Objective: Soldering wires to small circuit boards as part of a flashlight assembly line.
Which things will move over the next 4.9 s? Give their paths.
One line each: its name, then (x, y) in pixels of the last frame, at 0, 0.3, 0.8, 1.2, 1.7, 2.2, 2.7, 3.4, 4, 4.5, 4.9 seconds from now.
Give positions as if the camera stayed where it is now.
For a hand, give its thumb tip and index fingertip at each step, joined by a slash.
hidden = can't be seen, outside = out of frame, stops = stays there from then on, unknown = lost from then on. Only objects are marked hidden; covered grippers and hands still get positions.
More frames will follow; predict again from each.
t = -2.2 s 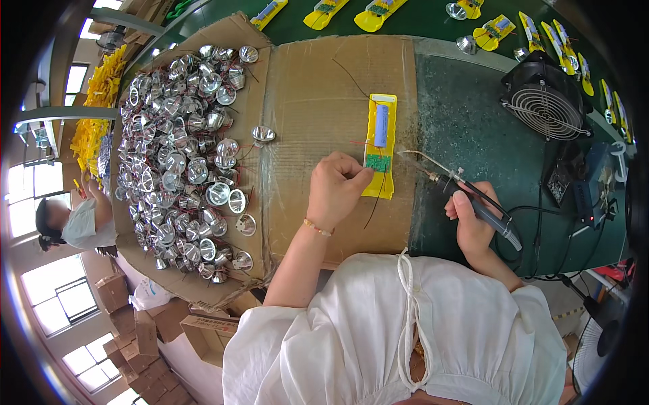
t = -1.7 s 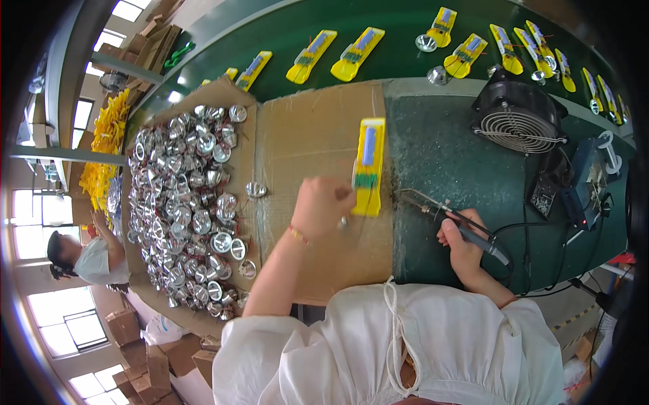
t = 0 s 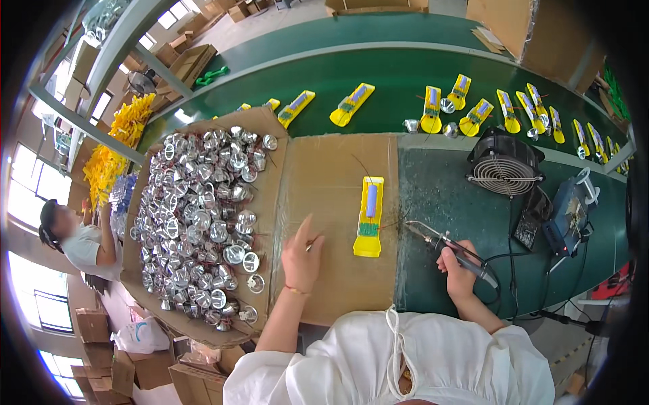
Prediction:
soldering iron with solder feed tube: (458, 253) (442, 269) (434, 263) (430, 259) (438, 258) (433, 263) (444, 263) (462, 255) (453, 251) (460, 249) (458, 246)
yellow flashlight housing with battery and board: (369, 216) (369, 216) (369, 216) (369, 216) (369, 216) (369, 216) (369, 216) (374, 210) (433, 111) stops
yellow flashlight housing with battery and board: (352, 104) (352, 104) (352, 104) (352, 104) (352, 104) (352, 104) (352, 104) (352, 104) (380, 106) (356, 227) (356, 227)
silver reflector with wires: (308, 246) (349, 266) (354, 266) (354, 266) (354, 263) hidden hidden (366, 264) (412, 135) stops
left hand: (321, 236)/(317, 227) (349, 242)/(349, 244) (356, 243)/(353, 244) (355, 243)/(353, 245) (355, 241)/(353, 243) (363, 241)/(360, 243) (362, 239)/(359, 243) (356, 239)/(355, 244) (373, 130)/(371, 108) (206, 179)/(172, 177) (186, 199)/(174, 207)
right hand: (444, 249)/(447, 247) (425, 260)/(431, 255) (414, 255)/(420, 251) (409, 252)/(415, 248) (416, 251)/(421, 248) (413, 257)/(419, 253) (426, 256)/(430, 252) (449, 248)/(452, 247) (437, 246)/(442, 245) (442, 240)/(446, 242) (442, 236)/(445, 239)

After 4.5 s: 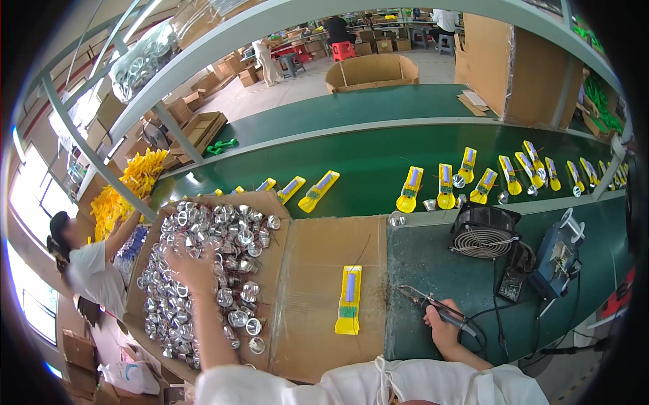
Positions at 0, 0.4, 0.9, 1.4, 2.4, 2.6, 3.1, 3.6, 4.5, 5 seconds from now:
soldering iron with solder feed tube: (446, 313) (444, 310) (448, 311) (446, 311) (447, 317) (444, 327) (416, 345) (416, 347) (416, 346) (413, 341)
silver reflector with wires: hidden hidden hidden (337, 261) (317, 262) (324, 305) hidden hidden (342, 351) (342, 352)
silver reflector with wires: hidden hidden (299, 258) (310, 248) stops
left hand: (216, 249)/(185, 242) (195, 262)/(182, 267) (263, 278)/(246, 269) (363, 320)/(367, 299) (331, 272)/(332, 265) (322, 297)/(323, 292) (348, 336)/(346, 337) stops
right hand: (428, 307)/(433, 308) (428, 303)/(432, 305) (430, 306)/(434, 307) (432, 306)/(435, 306) (435, 311)/(437, 310) (431, 323)/(434, 319) (396, 345)/(404, 338) (396, 346)/(403, 340) (398, 345)/(404, 338) (395, 339)/(400, 335)

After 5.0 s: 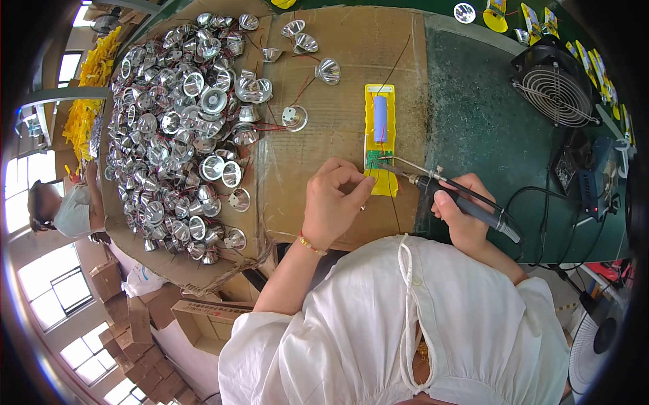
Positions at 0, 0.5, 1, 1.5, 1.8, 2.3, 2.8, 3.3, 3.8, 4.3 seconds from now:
soldering iron with solder feed tube: (462, 201) (464, 202) (479, 203) (495, 183) (487, 185) (480, 180) (483, 179) (487, 180) (480, 185) (472, 191)
yellow flashlight housing with battery and board: (380, 140) (380, 140) (380, 140) (400, 90) outside stops
yellow flashlight housing with battery and board: outside outside outside outside outside (371, 84) (374, 111) stops
silver reflector with wires: (362, 207) (363, 206) (364, 206) (391, 161) outside stops
silver reflector with wires: (328, 71) (328, 71) (328, 71) (328, 71) (326, 87) (324, 113) (322, 136) hidden hidden hidden
left hand: (368, 178)/(364, 180) (369, 178)/(364, 180) (368, 180)/(364, 182) (376, 133)/(373, 135) outside (353, 95)/(339, 70) (317, 131)/(313, 115) (324, 157)/(326, 142) (335, 138)/(336, 133) (359, 148)/(355, 153)
right hand: (438, 193)/(443, 186) (437, 194)/(443, 185) (458, 188)/(462, 181) (478, 171)/(481, 166) (467, 170)/(473, 168) (463, 167)/(466, 164) (465, 165)/(465, 164) (471, 170)/(470, 167) unknown

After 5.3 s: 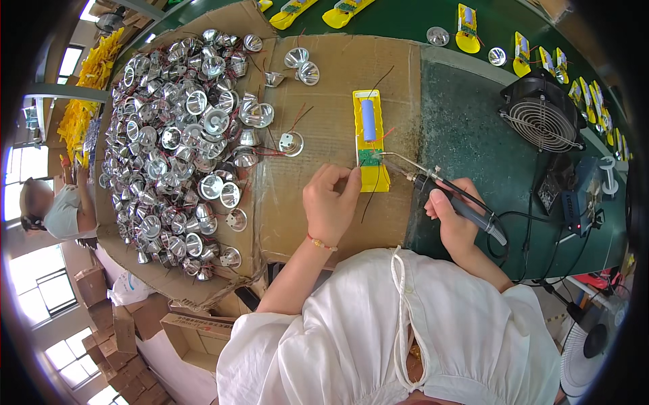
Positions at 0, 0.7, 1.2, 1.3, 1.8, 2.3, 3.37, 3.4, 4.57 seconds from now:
soldering iron with solder feed tube: (456, 202) (456, 206) (466, 206) (469, 206) (479, 205) (468, 198) (482, 203) (482, 204) (451, 206)
yellow flashlight housing with battery and board: (370, 141) (370, 141) (370, 141) (370, 141) (397, 103) (464, 22) stops
yellow flashlight housing with battery and board: (346, 10) (346, 10) (346, 10) (346, 10) (346, 10) (380, 9) (376, 137) stops
silver reflector with wires: hidden hidden hidden hidden (394, 171) (433, 30) stops
silver reflector with wires: (291, 144) (291, 144) (291, 144) (291, 144) (291, 144) hidden (318, 173) (326, 180) hidden
left hand: (356, 172)/(350, 177) (361, 175)/(357, 174) (361, 173)/(357, 173) (362, 173)/(358, 174) (369, 138)/(365, 141) (365, 39)/(363, 19) (317, 147)/(312, 146) (322, 153)/(318, 152) (357, 165)/(351, 172)
right hand: (433, 190)/(438, 186) (431, 196)/(436, 191) (442, 193)/(447, 187) (449, 194)/(453, 189) (462, 192)/(466, 190) (451, 186)/(456, 186) (469, 191)/(473, 189) (467, 193)/(471, 190) (426, 194)/(434, 190)

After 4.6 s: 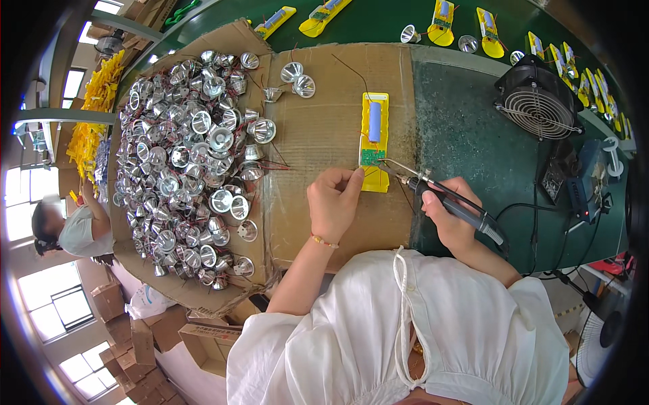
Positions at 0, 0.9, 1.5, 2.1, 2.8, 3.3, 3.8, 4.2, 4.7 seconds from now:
soldering iron with solder feed tube: (451, 205) (450, 200) (450, 198) (461, 197) (480, 188) (480, 190) (481, 188) (480, 185) (472, 201)
yellow flashlight housing with battery and board: (374, 142) (374, 142) (374, 142) (374, 142) (411, 29) (433, 12) stops
yellow flashlight housing with battery and board: (324, 15) (324, 15) (324, 15) (324, 15) (324, 15) (362, 53) (370, 143) stops
silver reflector with wires: hidden hidden hidden hidden (402, 73) (422, 43) stops
silver reflector with wires: (292, 72) (292, 72) (292, 72) (292, 72) (292, 72) (292, 72) (300, 69) (300, 149) hidden
left hand: (358, 171)/(353, 178) (363, 172)/(358, 170) (359, 169)/(355, 173) (360, 168)/(356, 174) (389, 50)/(382, 54) (364, 82)/(349, 57) (303, 55)/(292, 61) (292, 128)/(292, 128) (323, 175)/(318, 179)

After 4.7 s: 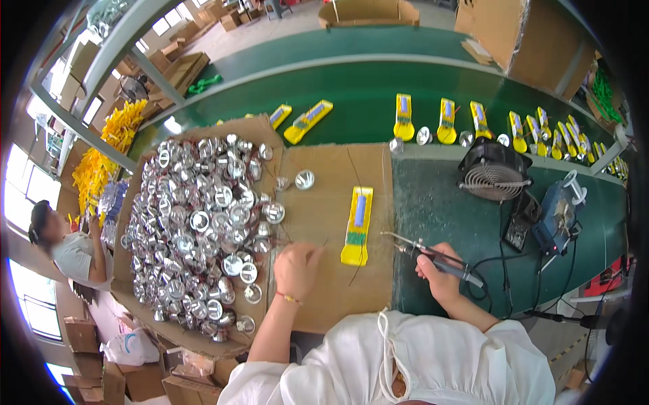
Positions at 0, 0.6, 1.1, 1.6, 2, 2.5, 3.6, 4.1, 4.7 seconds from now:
soldering iron with solder feed tube: (441, 262) (421, 270) (417, 264) (424, 263) (423, 266) (425, 265) (448, 254) stops
yellow flashlight housing with battery and board: (308, 122) (308, 122) (308, 122) (308, 122) (308, 122) (308, 122) (336, 116) (349, 223) (349, 223)
silver reflector with wires: (304, 179) (304, 179) (304, 179) (304, 179) (304, 179) (304, 179) (304, 179) (304, 179) (312, 200)
left hand: (320, 252)/(315, 255) (343, 251)/(342, 253) (343, 252)/(341, 255) (343, 252)/(341, 255) (347, 252)/(344, 253) (346, 250)/(343, 253) (328, 133)/(323, 116) (297, 175)/(285, 185) (315, 194)/(323, 180)
right hand: (419, 256)/(424, 254) (401, 266)/(408, 261) (397, 257)/(402, 256) (404, 255)/(408, 252) (402, 260)/(407, 257) (404, 258)/(407, 256) (433, 248)/(438, 247) (437, 244)/(439, 244) (433, 247)/(437, 246)

